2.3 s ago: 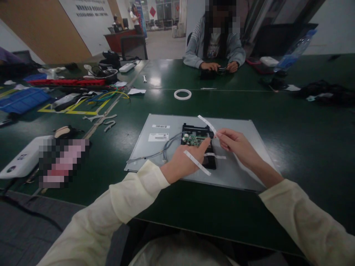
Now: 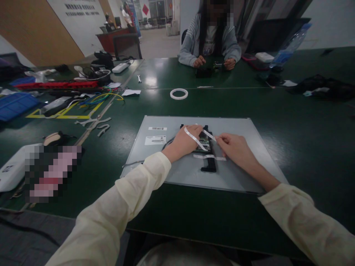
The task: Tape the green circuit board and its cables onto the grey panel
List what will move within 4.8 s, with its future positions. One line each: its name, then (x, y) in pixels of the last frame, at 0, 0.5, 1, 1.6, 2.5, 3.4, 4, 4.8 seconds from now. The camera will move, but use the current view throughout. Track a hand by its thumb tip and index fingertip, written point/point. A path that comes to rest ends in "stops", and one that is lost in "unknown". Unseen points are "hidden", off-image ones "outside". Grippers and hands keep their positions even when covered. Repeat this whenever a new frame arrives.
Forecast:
white tape strip: (195, 139) (195, 139) (193, 138) (195, 137) (201, 147) (195, 159) (191, 152) (169, 146)
left hand: (198, 136)/(204, 129) (197, 136)/(203, 129) (197, 136)/(202, 128) (198, 129)/(204, 115) (205, 136)/(197, 144) (188, 156)/(187, 165) (180, 135)/(183, 139) (172, 139)/(167, 143)
right hand: (216, 138)/(218, 147) (213, 141)/(217, 146) (216, 145)/(222, 149) (219, 137)/(213, 145) (211, 151)/(211, 159) (203, 164)/(210, 174) (205, 167)/(211, 177) (202, 171)/(206, 178)

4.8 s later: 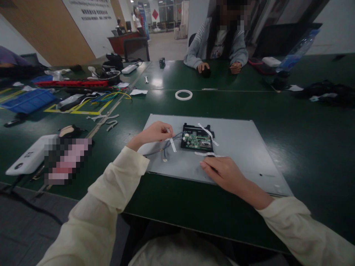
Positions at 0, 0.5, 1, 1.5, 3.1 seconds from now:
grey panel: (208, 152) (208, 152) (208, 152) (208, 152) (217, 150)
white tape strip: (172, 141) (175, 141) (175, 140) (175, 142) (180, 131)
left hand: (175, 135)/(170, 139) (176, 138)/(174, 138) (177, 140)/(179, 126) (177, 140)/(174, 135) (167, 121)/(165, 113)
right hand: (202, 164)/(206, 172) (201, 165)/(204, 171) (201, 165)/(204, 171) (203, 163)/(204, 169) (195, 170)/(194, 149)

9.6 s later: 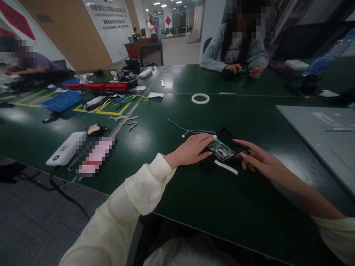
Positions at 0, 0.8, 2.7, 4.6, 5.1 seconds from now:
green circuit board in black bracket with cables: (222, 149) (213, 144) hidden (213, 150) (212, 151)
white tape strip: (226, 167) (213, 163) (211, 170) stops
left hand: (211, 154)/(217, 140) (196, 135)/(206, 131) unknown
right hand: (240, 154)/(234, 141) (233, 149)/(230, 144) (316, 110)/(317, 118) unknown

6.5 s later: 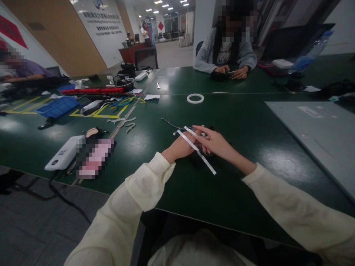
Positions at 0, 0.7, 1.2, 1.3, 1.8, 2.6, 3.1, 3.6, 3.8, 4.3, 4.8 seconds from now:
grey panel: (319, 137) (319, 137) (324, 139) (325, 139) (320, 139) (294, 146) (291, 142) (290, 141) (288, 141) (285, 144) (285, 145)
green circuit board in black bracket with cables: (207, 148) (208, 146) (209, 146) (209, 146) (209, 146) (211, 143) (210, 142) (203, 132) (201, 130) (207, 131) (208, 133)
white tape strip: (191, 132) (195, 137) (194, 135) (194, 135) (195, 137) (200, 138) (202, 137) (192, 127) (189, 125) (191, 126) (192, 127)
white tape strip: (187, 140) (188, 141) (184, 138) (185, 138) (184, 137) (190, 141) (192, 142) (181, 133) stops
white tape strip: (208, 164) (208, 164) (208, 164) (208, 164) (207, 164) (208, 165) (209, 165) (200, 150) (198, 149) (199, 150) hidden
left hand: (200, 143)/(206, 131) (202, 145)/(206, 126) (202, 147)/(205, 127) (201, 147)/(204, 127) (198, 147)/(206, 135) (212, 150)/(210, 130) (215, 155)/(212, 126) (205, 143)/(199, 115) (202, 141)/(196, 112) (204, 141)/(198, 115) (205, 142)/(199, 116)
right hand: (196, 138)/(193, 128) (221, 122)/(223, 112) unknown

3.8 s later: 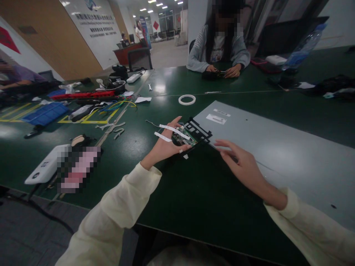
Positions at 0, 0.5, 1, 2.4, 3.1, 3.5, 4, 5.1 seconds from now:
grey panel: (275, 153) (272, 155) (270, 157) (272, 164) (249, 174) (225, 173) (222, 169) (218, 165)
green circuit board in black bracket with cables: (187, 136) (194, 137) (195, 139) (183, 129) (184, 132) (193, 143) (206, 152) (206, 154)
white tape strip: (175, 131) (177, 132) (178, 133) (166, 125) (166, 126) (180, 137) (197, 142) (191, 144)
white tape strip: (163, 137) (164, 137) (165, 138) (153, 134) (153, 133) (166, 140) (184, 141) (179, 144)
white tape strip: (186, 156) (187, 158) hidden (196, 151) (178, 180) (160, 213) stops
left hand: (189, 147)/(182, 117) (190, 148)/(185, 119) (191, 149)/(186, 121) (181, 139)/(172, 112) (182, 139)/(174, 111) (193, 155)/(192, 121) (202, 165)/(212, 136) (197, 170)/(203, 134)
right hand: (222, 154)/(216, 142) (215, 164)/(206, 160) (194, 175)/(182, 165) (214, 158)/(201, 151) (197, 183)/(181, 181) (177, 209)/(165, 206) (174, 208)/(167, 203) (174, 207)/(168, 202)

